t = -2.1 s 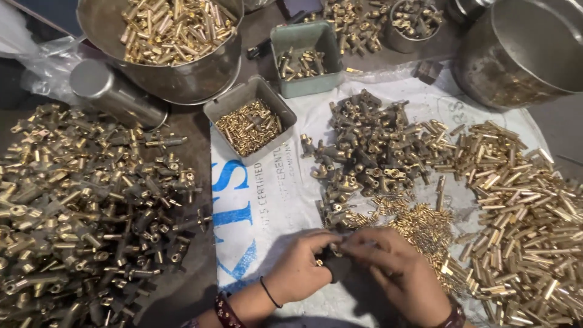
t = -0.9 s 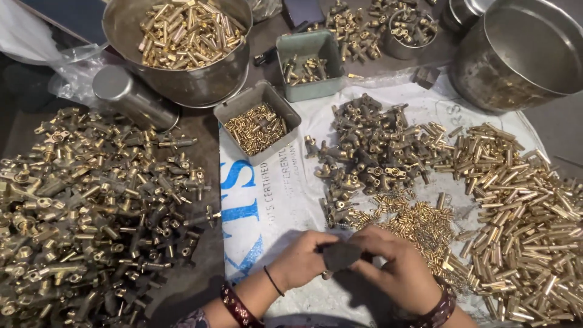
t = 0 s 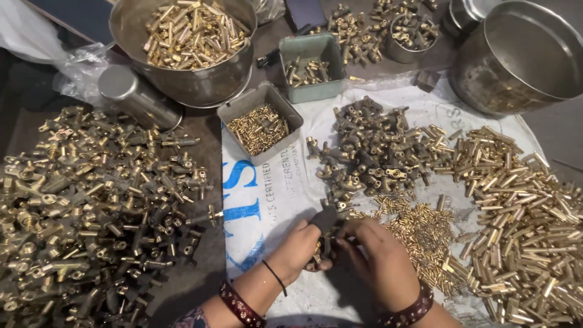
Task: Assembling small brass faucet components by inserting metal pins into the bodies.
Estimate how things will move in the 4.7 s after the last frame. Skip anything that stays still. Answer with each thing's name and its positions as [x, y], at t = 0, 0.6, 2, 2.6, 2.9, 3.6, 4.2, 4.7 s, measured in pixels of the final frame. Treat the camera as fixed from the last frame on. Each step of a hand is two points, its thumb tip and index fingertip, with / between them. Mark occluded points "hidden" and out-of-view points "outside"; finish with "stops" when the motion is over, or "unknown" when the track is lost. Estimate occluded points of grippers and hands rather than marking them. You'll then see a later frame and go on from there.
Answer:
bunch of brass faucet bodies: [324, 246] [325, 252] [325, 252] [329, 259] [196, 182] [338, 241] [343, 248] [343, 248]
left hand: [326, 220]/[336, 236] [332, 225]/[340, 243] [329, 220]/[341, 244] [337, 233]/[342, 251] [187, 191]/[187, 186] [347, 258]/[354, 232] [346, 265]/[355, 252] [352, 264]/[357, 251]
right hand: [347, 245]/[347, 233] [341, 248]/[345, 229] [363, 254]/[359, 237] [348, 258]/[355, 250] [322, 310]/[317, 300] [379, 220]/[376, 209] [379, 224]/[383, 208] [358, 250]/[363, 240]

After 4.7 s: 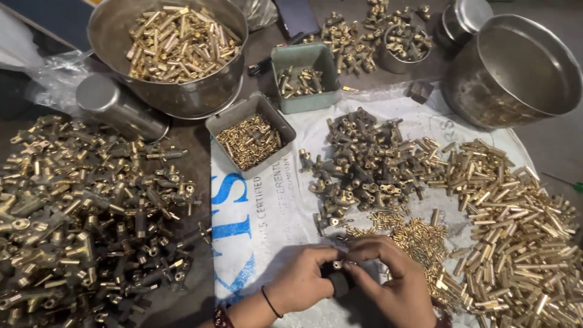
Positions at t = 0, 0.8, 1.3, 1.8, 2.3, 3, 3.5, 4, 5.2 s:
bunch of brass faucet bodies: [334, 266] [336, 256] [339, 259] [333, 274] [332, 263] [317, 259] [323, 262] [324, 265] hidden
left hand: [343, 282]/[348, 269] [345, 273]/[351, 260] [340, 276]/[349, 259] [340, 264]/[346, 271] [341, 268]/[343, 270] [316, 230]/[325, 246] [327, 233]/[336, 249] [331, 238]/[337, 250] [236, 259]/[233, 237]
right hand: [350, 268]/[354, 259] [408, 230]/[406, 218] [371, 252]/[367, 243] [359, 263]/[356, 247] [355, 229]/[352, 217] [339, 258]/[330, 240] [336, 261]/[334, 248] [338, 260]/[344, 250] [377, 271]/[370, 257]

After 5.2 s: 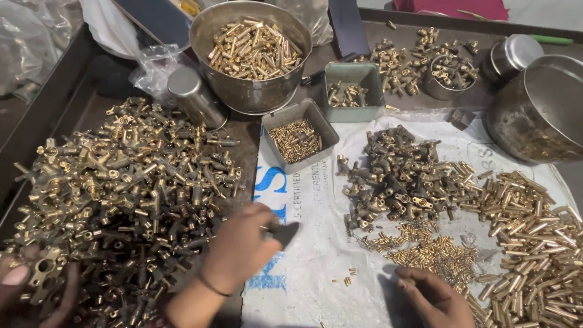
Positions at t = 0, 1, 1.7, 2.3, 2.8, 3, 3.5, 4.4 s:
handful of brass valve fittings: [44, 271] hidden hidden [318, 247] [329, 259] [331, 264] [334, 267] [38, 165]
left hand: [278, 243]/[277, 223] [200, 176]/[239, 173] [219, 185]/[257, 179] [295, 200]/[340, 216] [307, 201]/[360, 230] [308, 202]/[367, 234] [309, 201]/[377, 243] outside/[40, 125]

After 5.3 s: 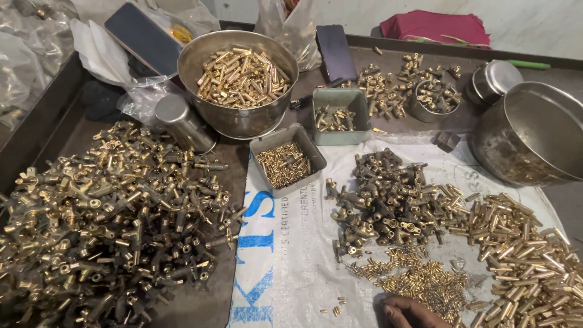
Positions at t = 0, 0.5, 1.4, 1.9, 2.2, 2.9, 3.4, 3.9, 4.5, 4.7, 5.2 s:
bunch of brass faucet bodies: hidden hidden [353, 246] [327, 263] [329, 267] [361, 285] [357, 291] [353, 296] [362, 299] [362, 301] [359, 304]
right hand: [390, 308]/[388, 304] [389, 306]/[386, 302] [399, 298]/[396, 288] [370, 247]/[372, 238] [371, 250]/[369, 238] [395, 294]/[394, 278] [388, 289]/[390, 277] [447, 241]/[456, 238] [388, 297]/[384, 290] [383, 299]/[381, 295] [375, 302]/[375, 300]

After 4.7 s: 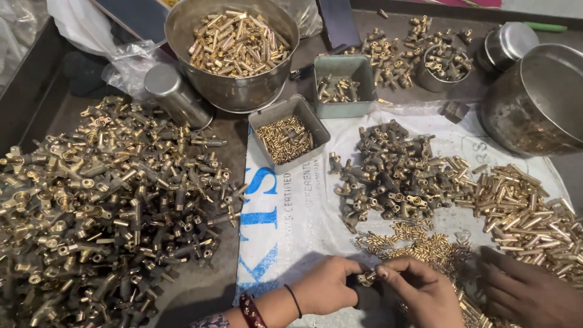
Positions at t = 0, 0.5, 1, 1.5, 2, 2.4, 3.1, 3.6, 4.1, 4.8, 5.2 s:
bunch of brass faucet bodies: [367, 278] [364, 280] [354, 292] [338, 260] [344, 268] [337, 260] [330, 256] [332, 263] [336, 249] [345, 252] [346, 253]
left hand: [362, 297]/[369, 284] [368, 299]/[372, 288] [366, 279]/[364, 292] [342, 232]/[353, 261] [346, 239]/[354, 270] [337, 228]/[348, 262] [331, 229]/[337, 248] [341, 235]/[340, 263] [350, 260]/[356, 234] [357, 271]/[362, 260] [356, 269]/[362, 263]
right hand: [387, 274]/[386, 270] [380, 277]/[380, 276] [375, 284]/[376, 274] [396, 294]/[399, 279] [391, 273]/[389, 253] [359, 285]/[355, 266] [347, 256]/[350, 244] [364, 242]/[369, 234] [382, 231]/[380, 220] [380, 258]/[377, 245] [375, 265]/[372, 253]

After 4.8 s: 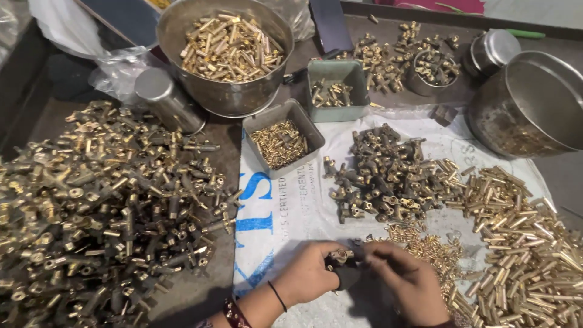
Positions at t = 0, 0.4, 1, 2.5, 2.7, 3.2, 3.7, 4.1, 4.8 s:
bunch of brass faucet bodies: [341, 258] [341, 258] [342, 271] [343, 269] [335, 281] [325, 267] [326, 264] [327, 265] [319, 266]
left hand: [352, 276]/[357, 265] [351, 274]/[356, 268] [350, 284]/[353, 271] [343, 288]/[349, 279] [346, 266]/[346, 278] [334, 231]/[343, 258] [329, 235]/[337, 256] [336, 232]/[343, 255] [331, 243]/[337, 254]
right hand: [374, 262]/[371, 250] [369, 270]/[366, 258] [358, 273]/[362, 264] [362, 266]/[363, 260] [357, 277]/[359, 259] [344, 305]/[338, 291] [357, 268]/[358, 257] [347, 260]/[351, 252] [371, 240]/[370, 220]

